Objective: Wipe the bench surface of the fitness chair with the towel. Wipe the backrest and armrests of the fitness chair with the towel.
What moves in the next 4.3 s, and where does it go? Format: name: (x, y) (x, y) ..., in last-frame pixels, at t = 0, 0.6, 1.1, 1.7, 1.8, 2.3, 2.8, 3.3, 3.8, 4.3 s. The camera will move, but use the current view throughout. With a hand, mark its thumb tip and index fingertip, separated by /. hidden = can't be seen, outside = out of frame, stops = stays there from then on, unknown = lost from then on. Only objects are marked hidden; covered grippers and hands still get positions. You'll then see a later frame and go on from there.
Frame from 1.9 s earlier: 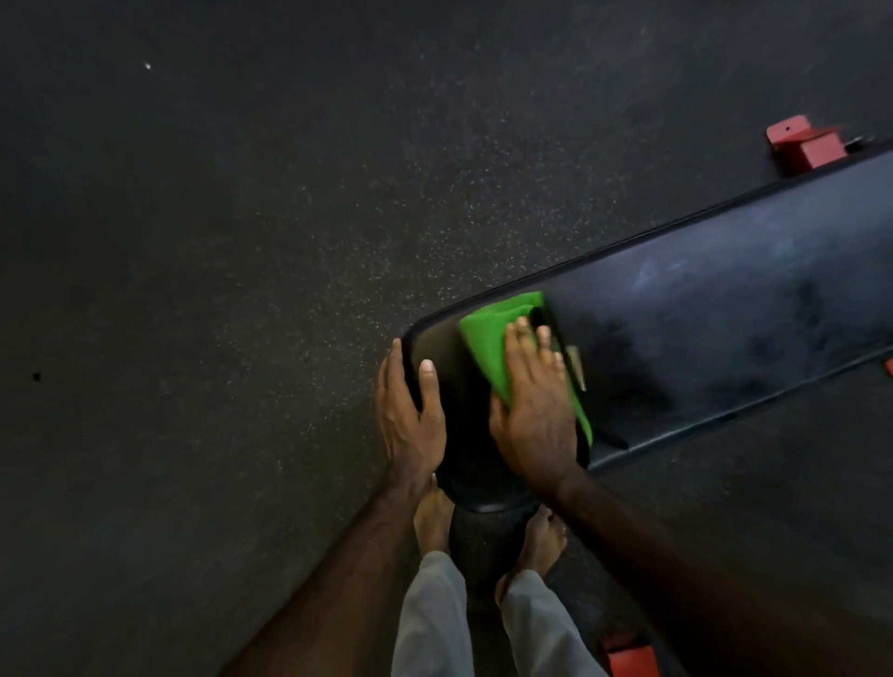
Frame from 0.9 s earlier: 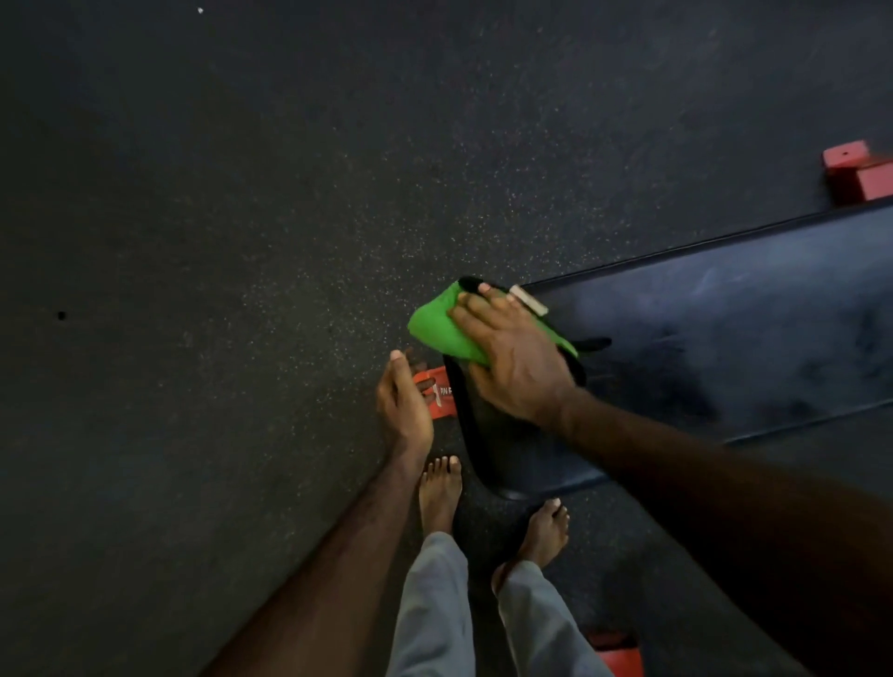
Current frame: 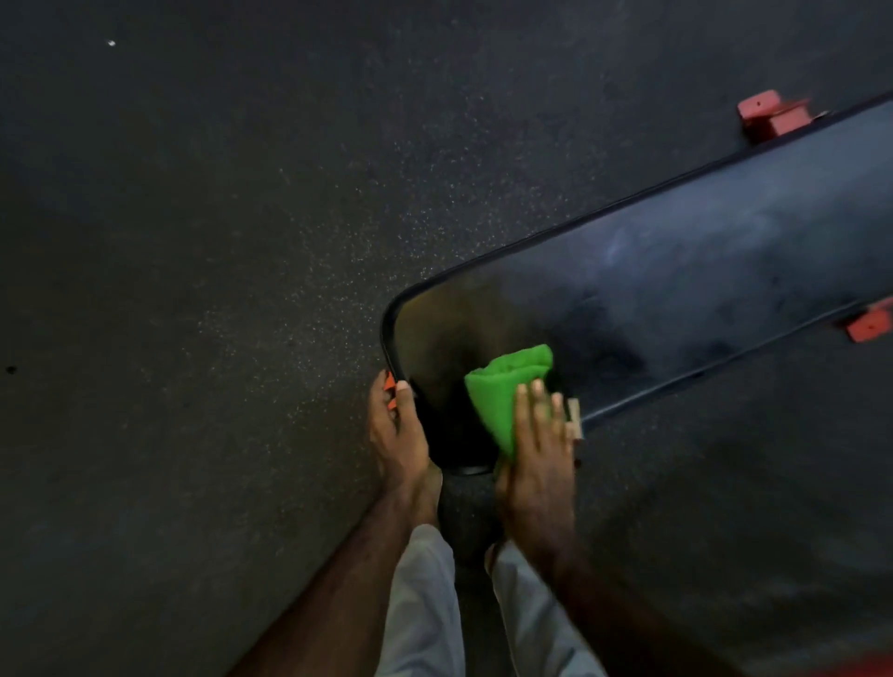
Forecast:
green towel: (513, 396) (560, 368) (589, 292) (573, 372) (616, 385) outside hidden hidden hidden hidden
left hand: (397, 387)/(382, 373) (501, 352)/(467, 313) (499, 350)/(471, 314) (548, 335)/(516, 309) (598, 339)/(572, 311) outside unknown
right hand: (506, 456)/(522, 392) (572, 416)/(584, 353) (574, 337)/(596, 272) (586, 402)/(578, 344) (627, 412)/(627, 354) outside unknown

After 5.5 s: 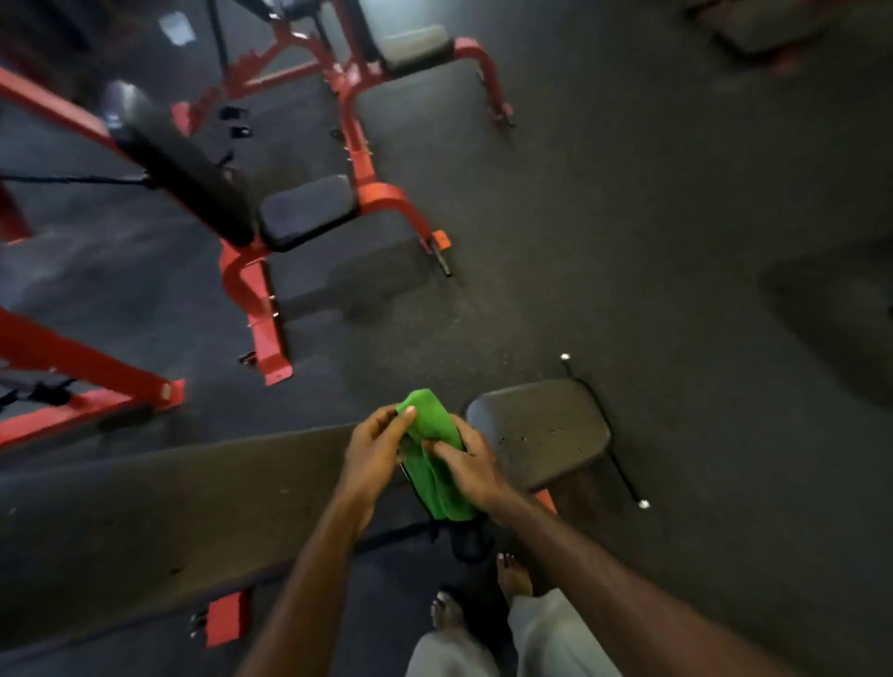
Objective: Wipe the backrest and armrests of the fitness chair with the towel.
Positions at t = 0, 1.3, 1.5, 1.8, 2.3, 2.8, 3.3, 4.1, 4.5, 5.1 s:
green towel: (440, 458) (553, 416) (559, 406) (550, 398) (568, 386) (575, 391) (569, 400) (600, 427) (601, 419) (578, 403)
left hand: (412, 415)/(419, 414) (520, 397)/(506, 381) stops
right hand: (424, 444)/(423, 423) (538, 434)/(558, 402) (551, 418)/(566, 389) (546, 407)/(554, 381) (561, 384)/(574, 375) (573, 391)/(586, 381) (561, 412)/(574, 388) (590, 432)/(617, 428) (597, 418)/(621, 421) (572, 408)/(590, 387)

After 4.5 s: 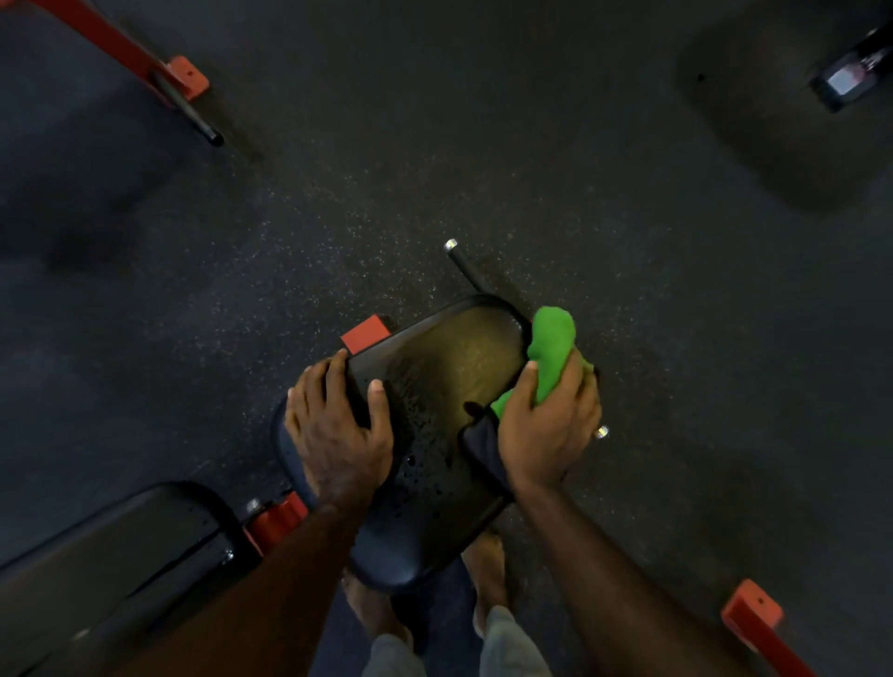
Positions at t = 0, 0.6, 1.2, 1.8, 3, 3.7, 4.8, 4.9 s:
green towel: (541, 366) (494, 349) (423, 349) (354, 383) (282, 454) (304, 466) (372, 571) (361, 523)
left hand: (373, 382)/(341, 357) (373, 382)/(338, 358) (368, 381)/(337, 357) (268, 431)/(258, 407) (226, 485)/(275, 454) (242, 481)/(279, 455) (272, 466)/(266, 441) (273, 465)/(261, 438)
right hand: (536, 369)/(575, 357) (485, 363)/(509, 309) (429, 367)/(419, 313) (362, 408)/(349, 357) (304, 496)/(264, 445) (345, 486)/(291, 447) (396, 603)/(349, 572) (393, 551)/(354, 509)

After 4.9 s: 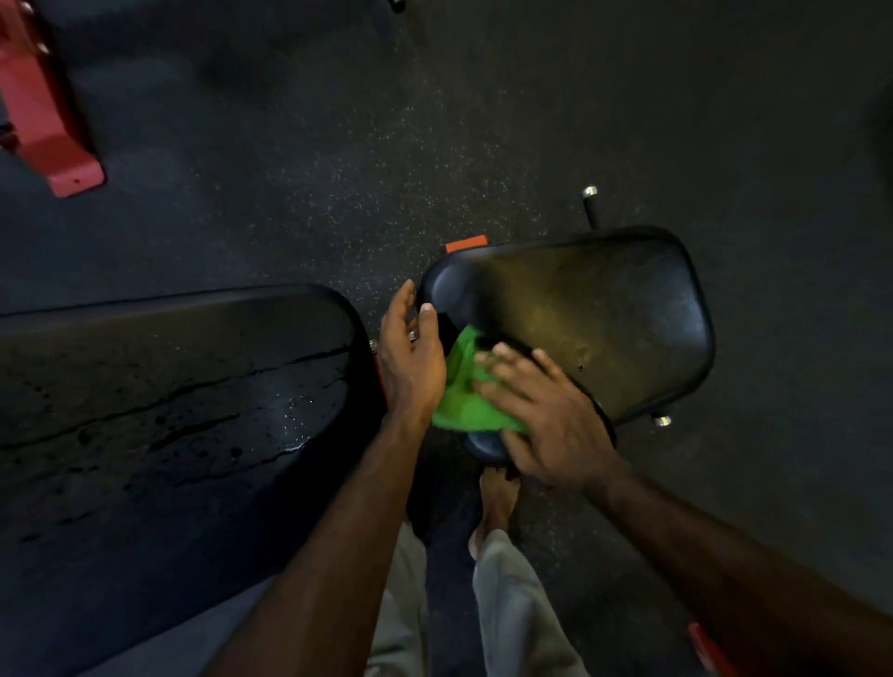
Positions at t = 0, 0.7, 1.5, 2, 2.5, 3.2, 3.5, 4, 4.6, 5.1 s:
green towel: (481, 391) (536, 395) (628, 324) (584, 278) (630, 236) (655, 261) (695, 317) (608, 365) (657, 304) (585, 323)
left hand: (428, 308)/(411, 285) (479, 291)/(454, 244) (510, 297)/(495, 247) (510, 297)/(494, 246) (519, 293)/(496, 246) (559, 301)/(541, 249) (561, 304)/(544, 252) (557, 315)/(540, 264) (548, 302)/(528, 255) (523, 298)/(525, 256)
right hand: (503, 425)/(480, 376) (513, 451)/(546, 380) (616, 362)/(653, 303) (589, 324)/(587, 256) (620, 266)/(631, 222) (655, 302)/(673, 248) (690, 344)/(722, 307) (582, 423)/(607, 352) (644, 315)/(678, 273) (575, 356)/(557, 299)

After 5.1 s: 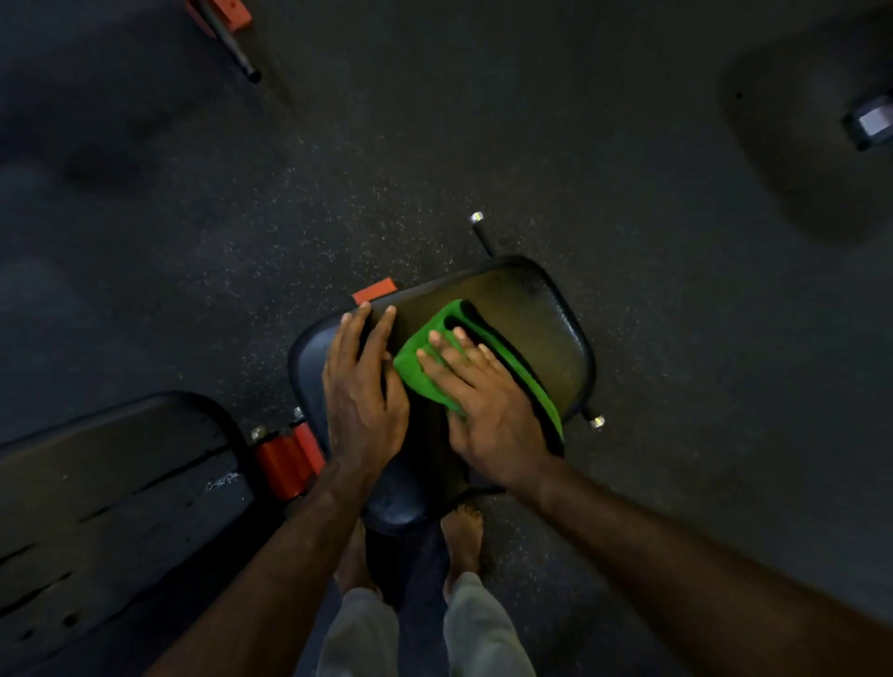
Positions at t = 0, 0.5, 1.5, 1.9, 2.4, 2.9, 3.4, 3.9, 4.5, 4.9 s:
green towel: (458, 366) (509, 282) (380, 315) (352, 311) (370, 480) (365, 465) (406, 523) (453, 395) (440, 314) (462, 273)
left hand: (390, 355)/(384, 312) (396, 348)/(388, 311) (295, 393)/(280, 363) (246, 391)/(264, 364) (230, 384)/(261, 363) (277, 388)/(286, 367) (281, 403)/(283, 386) (318, 395)/(290, 372) (348, 382)/(325, 357) (358, 368)/(338, 338)
right hand: (455, 401)/(424, 349) (521, 308)/(512, 259) (403, 340)/(373, 293) (362, 340)/(347, 291) (372, 555)/(340, 540) (363, 504)/(329, 470) (410, 588)/(389, 570) (444, 435)/(452, 368) (452, 348)/(452, 287) (459, 303)/(470, 254)

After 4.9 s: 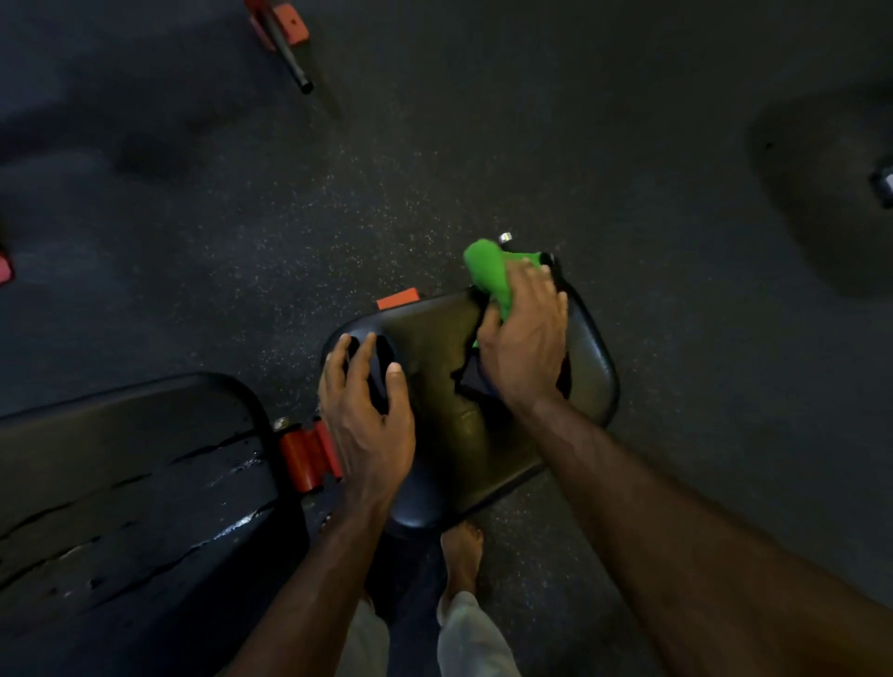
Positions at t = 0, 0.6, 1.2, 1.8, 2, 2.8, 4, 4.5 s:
green towel: (498, 286) (548, 295) (602, 415) (453, 484) (422, 479) (454, 297) (341, 427) (180, 540)
left hand: (392, 367)/(373, 337) (429, 357)/(406, 323) (447, 359)/(422, 322) (356, 389)/(328, 360) (332, 382)/(311, 357) (334, 369)/(315, 346) (296, 412)/(273, 375) outside
right hand: (492, 315)/(507, 270) (550, 318)/(564, 275) (590, 417)/(629, 407) (414, 537)/(450, 478) (391, 514)/(388, 460) (444, 313)/(459, 278) (330, 416)/(319, 387) (177, 540)/(197, 461)

